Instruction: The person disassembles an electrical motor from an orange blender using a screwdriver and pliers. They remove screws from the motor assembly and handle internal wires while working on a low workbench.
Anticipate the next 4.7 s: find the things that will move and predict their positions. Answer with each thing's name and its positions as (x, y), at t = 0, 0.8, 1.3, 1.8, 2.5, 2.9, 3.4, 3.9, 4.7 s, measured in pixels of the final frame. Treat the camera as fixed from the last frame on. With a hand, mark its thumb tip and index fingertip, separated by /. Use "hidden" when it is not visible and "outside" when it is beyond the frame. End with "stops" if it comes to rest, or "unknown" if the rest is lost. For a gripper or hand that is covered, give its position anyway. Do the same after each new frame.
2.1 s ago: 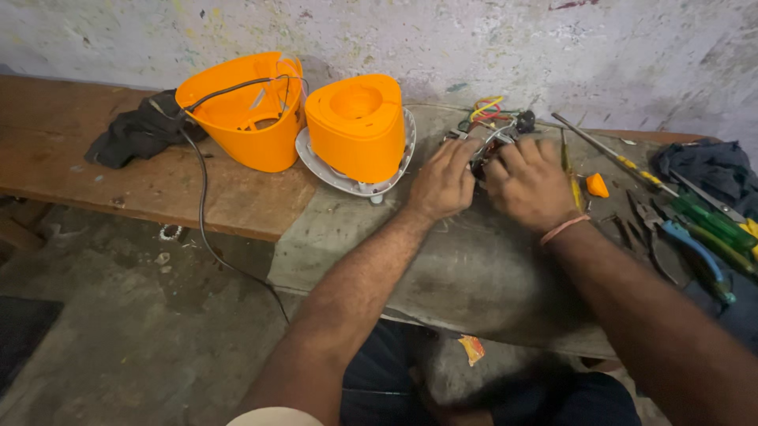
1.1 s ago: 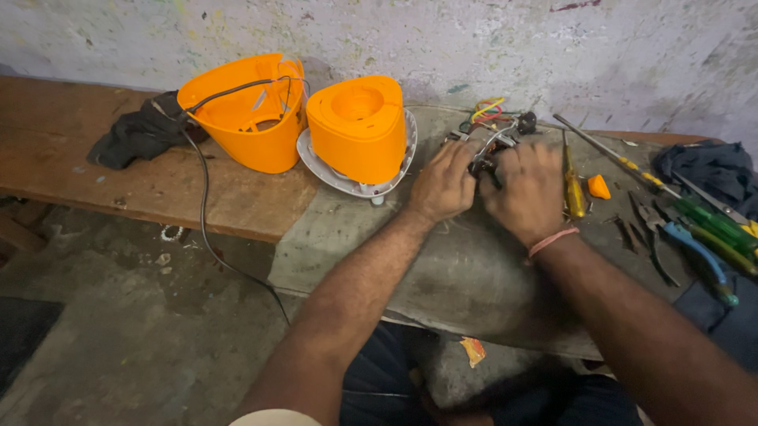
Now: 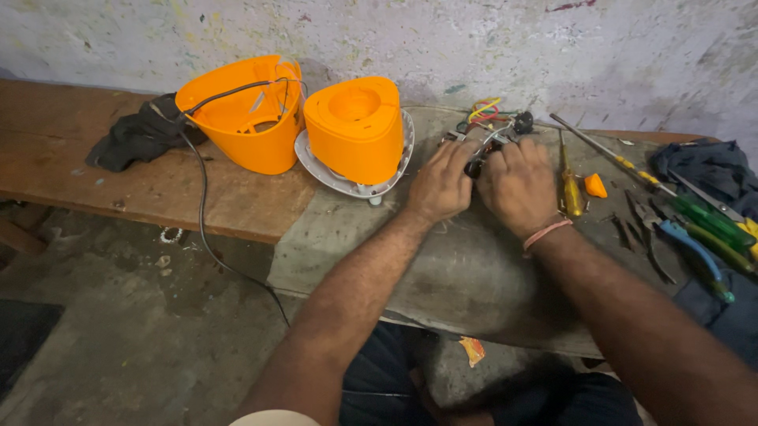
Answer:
yellow-handled screwdriver: (567, 175) (567, 175) (567, 175) (567, 181) (571, 221) (554, 228) (553, 226) (566, 219) (569, 205)
left hand: (462, 175)/(476, 140) (464, 176)/(477, 142) (464, 176)/(477, 141) (478, 172)/(483, 155) stops
right hand: (486, 171)/(495, 171) (485, 177)/(491, 169) (489, 171)/(498, 163) (559, 184)/(577, 175) (583, 247)/(595, 231) (566, 255)/(573, 236) (575, 244)/(572, 229) (589, 243)/(592, 227) (598, 215)/(619, 200)

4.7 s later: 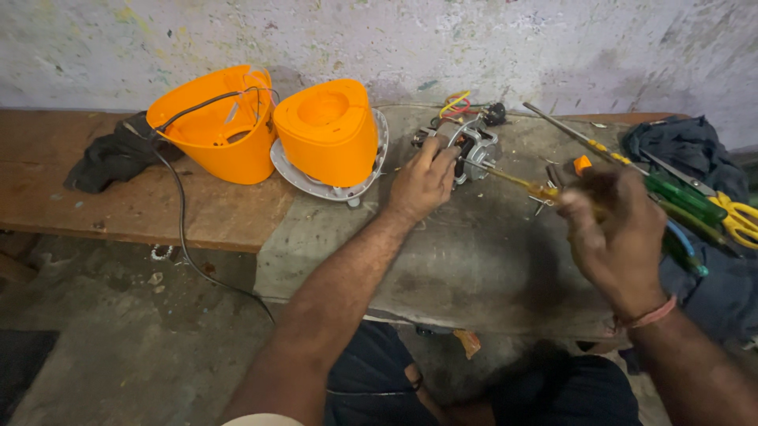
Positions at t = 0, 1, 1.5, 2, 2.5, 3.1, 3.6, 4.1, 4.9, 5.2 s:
right hand: (563, 197)/(583, 181) (565, 212)/(579, 195) (562, 211)/(575, 192) (566, 220)/(577, 204) (569, 219)/(563, 211) (563, 219)/(545, 195) (558, 214)/(551, 192) (556, 205)/(555, 206) (551, 203)/(554, 190) (556, 210)/(553, 198)

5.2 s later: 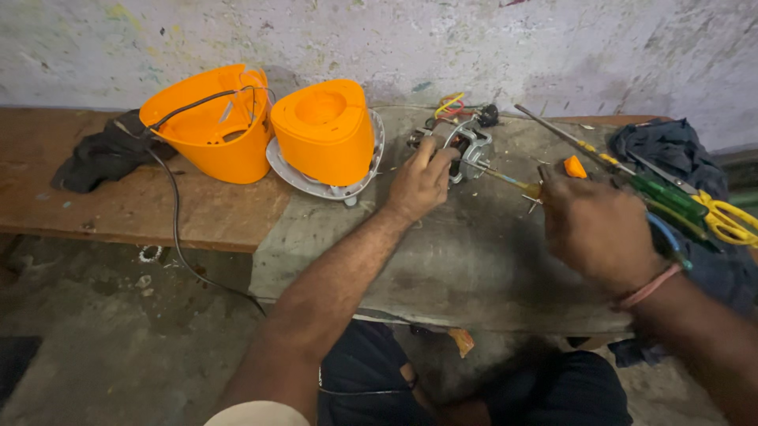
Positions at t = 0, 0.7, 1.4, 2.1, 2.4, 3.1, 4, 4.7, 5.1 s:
right hand: (548, 210)/(545, 198) (542, 206)/(545, 195) (551, 197)/(539, 202) (552, 214)/(546, 195) (562, 201)/(546, 206) (560, 212)/(555, 208) (558, 210)/(556, 197) (556, 207)/(548, 211) (552, 207)/(547, 205)

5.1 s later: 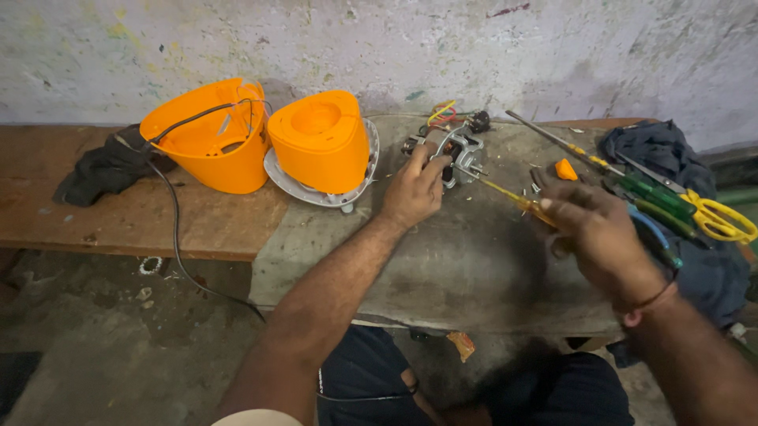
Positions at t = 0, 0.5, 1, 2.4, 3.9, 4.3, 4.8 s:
right hand: (545, 206)/(541, 204) (558, 202)/(550, 202) (554, 206)/(554, 194) (556, 216)/(561, 214) (556, 225)/(568, 215) (553, 232)/(558, 219) (555, 231)/(561, 221)

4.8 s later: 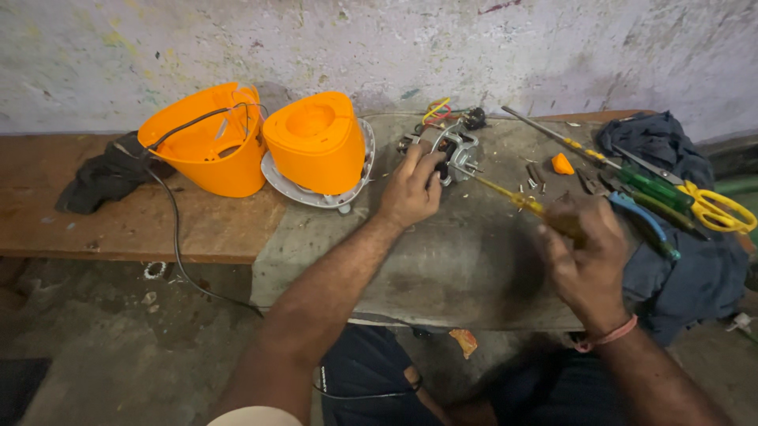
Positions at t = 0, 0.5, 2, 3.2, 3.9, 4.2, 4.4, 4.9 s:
left hand: (436, 176)/(442, 153) (438, 178)/(442, 150) (445, 178)/(450, 158) (454, 178)/(452, 157) stops
right hand: (550, 229)/(556, 218) (549, 225)/(561, 211) (546, 222)/(539, 203) (542, 217)/(544, 204) (545, 211)/(535, 215) (538, 230)/(535, 210) (548, 208)/(536, 212) (549, 209)/(543, 214)

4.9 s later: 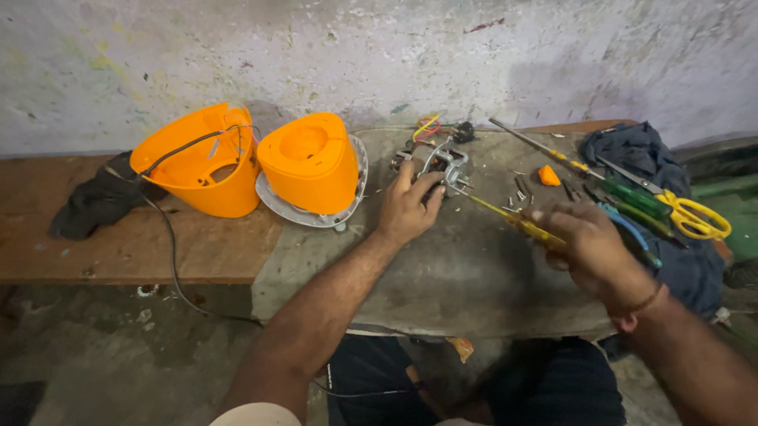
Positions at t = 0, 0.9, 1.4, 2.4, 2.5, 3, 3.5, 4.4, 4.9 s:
yellow-handled screwdriver: (514, 219) (518, 220) (515, 220) (535, 190) stops
right hand: (534, 219)/(529, 224) (529, 235)/(527, 220) (525, 239)/(525, 225) (543, 211)/(540, 198) (539, 206)/(538, 196) (535, 210)/(539, 201) stops

